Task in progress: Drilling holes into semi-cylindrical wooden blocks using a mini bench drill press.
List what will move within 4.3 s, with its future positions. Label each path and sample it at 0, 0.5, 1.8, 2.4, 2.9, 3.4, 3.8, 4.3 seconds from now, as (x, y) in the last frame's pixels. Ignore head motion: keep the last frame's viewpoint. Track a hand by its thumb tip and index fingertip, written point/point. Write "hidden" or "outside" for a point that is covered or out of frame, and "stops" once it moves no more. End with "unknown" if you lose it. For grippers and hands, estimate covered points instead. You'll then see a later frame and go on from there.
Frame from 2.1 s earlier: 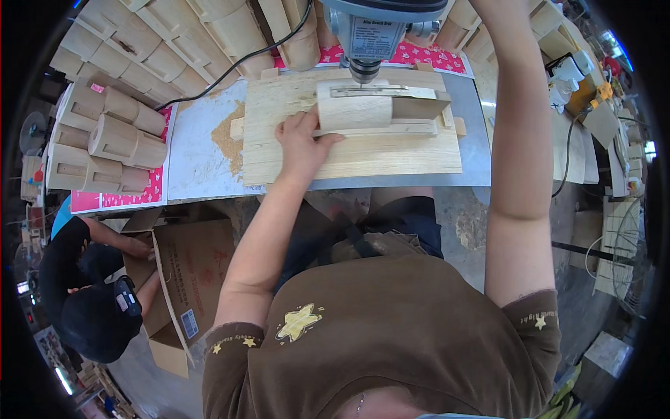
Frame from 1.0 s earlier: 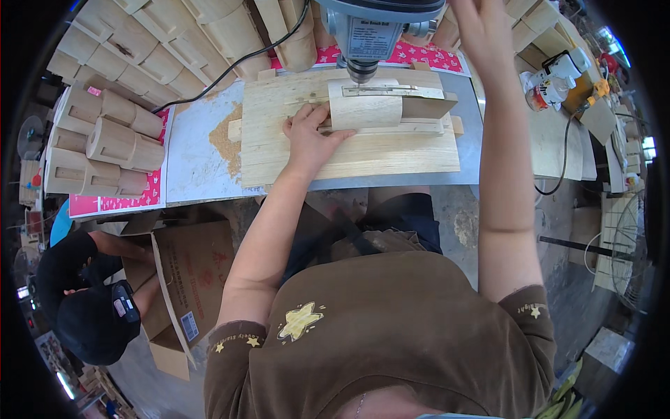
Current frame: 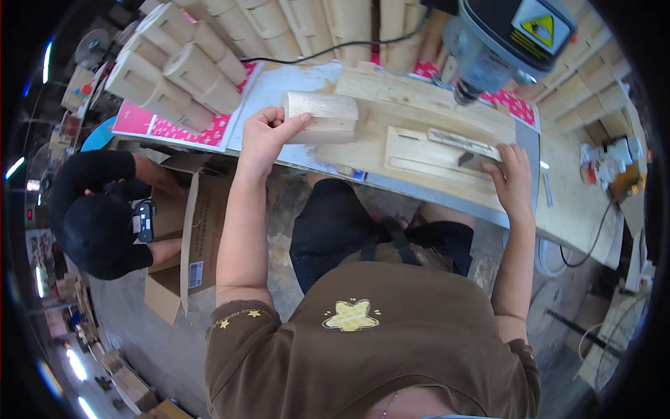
grooved rounded wooden block: (320, 117) (215, 116) hidden (158, 55) stops
left hand: (302, 113)/(289, 128) (216, 123)/(205, 119) outside unknown
right hand: (489, 165)/(498, 148) (490, 166)/(498, 149) (491, 177)/(502, 161) (487, 176)/(499, 163) (487, 175)/(499, 161) (488, 177)/(500, 163) stops

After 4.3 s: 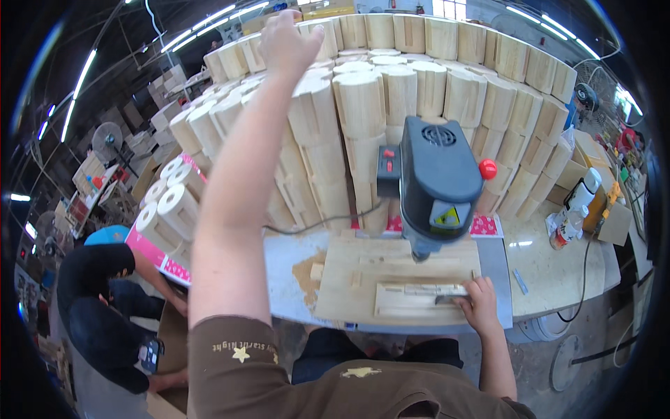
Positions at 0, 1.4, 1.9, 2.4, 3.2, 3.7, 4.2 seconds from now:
grooved rounded wooden block: hidden outside (367, 277) (391, 295) (404, 270) stops
wooden jig with metal guide: (427, 299) (424, 301) (424, 291) (433, 294) (436, 274) stops
drill press feed lever with red knob: (487, 170) (487, 170) hidden hidden hidden (502, 187) (469, 267)
left hand: (327, 32)/(296, 15) outside (361, 296)/(363, 252) (384, 312)/(389, 276) (392, 296)/(377, 267) stops
right hand: (459, 302)/(467, 287) (453, 308)/(462, 291) (459, 288)/(459, 273) (458, 290)/(461, 275) (446, 274)/(448, 257) (506, 151)/(494, 150) (458, 270)/(458, 267)

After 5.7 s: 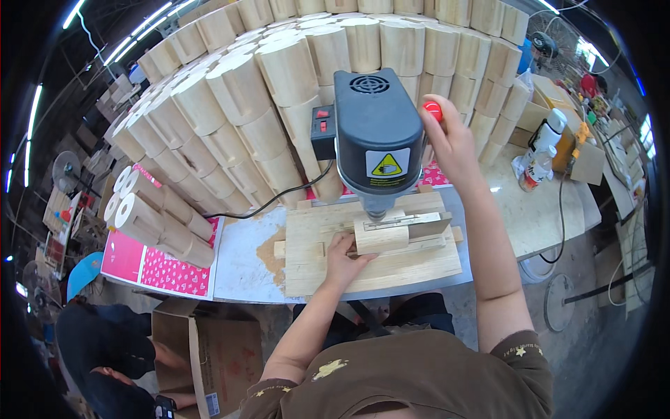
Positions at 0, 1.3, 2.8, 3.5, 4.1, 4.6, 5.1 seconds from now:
grooved rounded wooden block: (381, 233) (377, 245) (366, 230) (383, 228) (385, 227) (345, 245) (345, 255)
wooden jig with metal guide: (417, 233) (412, 244) (405, 231) (418, 229) (422, 229) (400, 239) (400, 251)
drill press feed lever with red knob: (431, 111) hidden (433, 219) (446, 201) hidden hidden hidden
left hand: (376, 254)/(364, 235) (345, 237)/(349, 249) (357, 261)/(340, 233) (374, 258)/(359, 231) (377, 254)/(364, 232) (333, 265)/(325, 255) (330, 241)/(328, 260)
right hand: (424, 123)/(428, 108) (425, 242)/(425, 228) (419, 224)/(421, 223) (443, 192)/(438, 194) (438, 97)/(436, 97) (427, 229)/(427, 215) (426, 245)/(426, 231)

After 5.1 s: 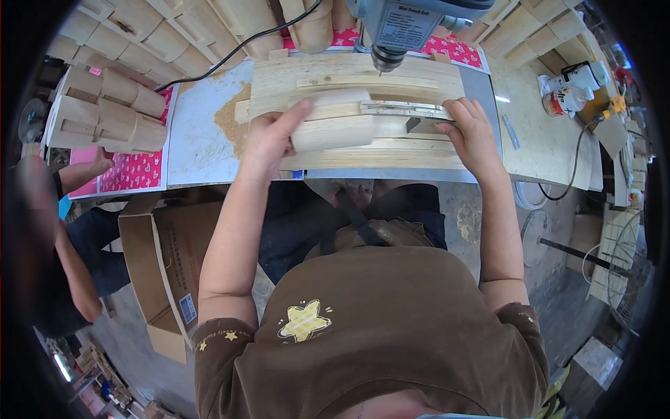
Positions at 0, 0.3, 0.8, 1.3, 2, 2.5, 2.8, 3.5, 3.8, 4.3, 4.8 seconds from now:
grooved rounded wooden block: (331, 120) (378, 110) (358, 91) (354, 93) (382, 91) (389, 92) (381, 92) (345, 102) (233, 137) (147, 170) (153, 151)
wooden jig with metal guide: (404, 126) (421, 120) (406, 101) (406, 102) (431, 104) (434, 103) (429, 102) (408, 116) (394, 140) (390, 138) (392, 146)
drill press feed lever with red knob: hidden hidden hidden (534, 21) (493, 63) (465, 91) (519, 53) hidden hidden hidden hidden
left hand: (310, 99)/(306, 126) (333, 96)/(337, 115) (342, 131)/(323, 96) (340, 130)/(324, 97) (362, 127)/(347, 92) (369, 128)/(350, 92) (361, 128)/(345, 95) (326, 127)/(316, 107) (221, 134)/(221, 133) (170, 165)/(154, 162) (170, 144)/(154, 140)
right hand: (439, 126)/(443, 108) (437, 123)/(440, 104) (425, 93)/(427, 67) outside outside (452, 90)/(450, 88) (507, 33)/(500, 24) (450, 117)/(449, 98) (446, 139)/(446, 123) (443, 139)/(442, 124) (439, 146)/(439, 131)

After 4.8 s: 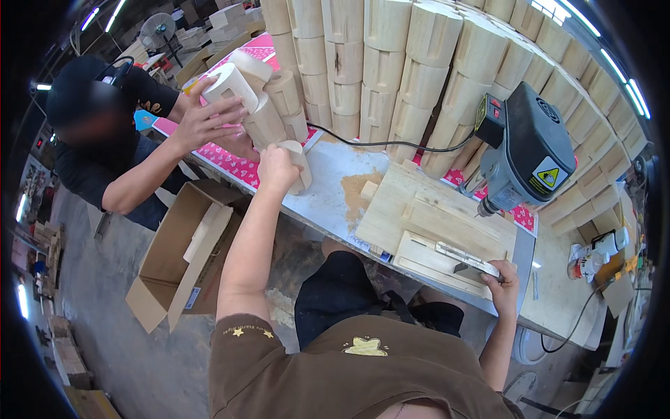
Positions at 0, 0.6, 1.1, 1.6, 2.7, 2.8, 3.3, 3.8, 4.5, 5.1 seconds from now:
grooved rounded wooden block: (293, 166) (294, 169) (258, 140) (263, 143) stops
grooved rounded wooden block: (275, 16) (275, 16) (275, 16) (275, 16) (281, 50) (362, 133) (415, 233) (439, 240) (446, 219) (443, 218)
wooden jig with metal guide: (452, 266) (452, 264) (453, 265) (453, 264) (457, 263) (459, 266) (467, 253) (468, 258) (476, 237) (474, 239)
drill press feed lever with red knob: hidden hidden (572, 162) hidden hidden hidden hidden hidden hidden (553, 222)
left hand: (299, 171)/(287, 158) (301, 177)/(288, 163) (263, 144)/(254, 134) (252, 53)/(237, 49) (261, 49)/(250, 44) (337, 125)/(334, 110) (421, 219)/(420, 209) (424, 210)/(421, 206) (427, 240)/(427, 207) (424, 239)/(424, 206)
right hand: (484, 277)/(488, 266) (483, 276)/(486, 266) (484, 277)/(488, 266) (484, 278)/(489, 269) (487, 281)/(492, 272) (489, 283)/(494, 272) (494, 262)/(498, 252) (480, 267)/(485, 252) (489, 238)/(497, 222) (552, 213)/(546, 212)

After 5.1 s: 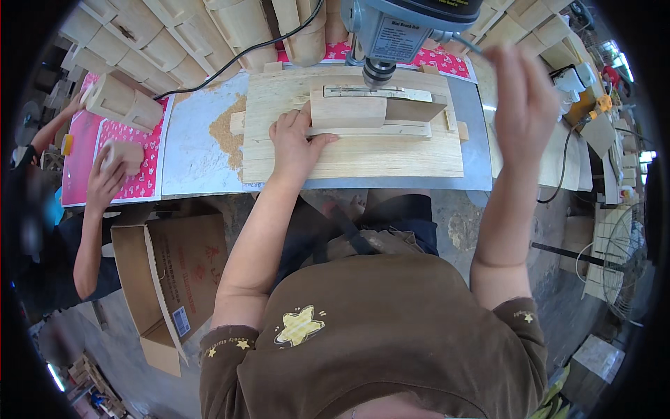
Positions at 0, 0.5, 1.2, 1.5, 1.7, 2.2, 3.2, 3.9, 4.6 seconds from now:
grooved rounded wooden block: (349, 104) (348, 104) (382, 103) (378, 102) (377, 101) (287, 134) (361, 102) (353, 102) (355, 101)
wooden jig with metal guide: (398, 112) (397, 113) (425, 114) (424, 113) (422, 113) (392, 137) (407, 110) stops
drill press feed lever with red knob: (500, 63) (500, 68) (456, 101) (509, 10) hidden hidden hidden hidden (518, 31)
left hand: (335, 139)/(315, 102) (335, 139)/(315, 103) (363, 136)/(345, 100) (359, 136)/(342, 102) (361, 132)/(344, 106) (272, 142)/(267, 142) (346, 142)/(325, 103) (336, 138)/(321, 100) (340, 138)/(326, 101)
right hand: (498, 50)/(486, 49) (493, 49)/(486, 52) (442, 99)/(439, 99) outside/(501, 1) outside (437, 139)/(439, 122) (420, 110)/(423, 88) outside (503, 2)/(494, 5)

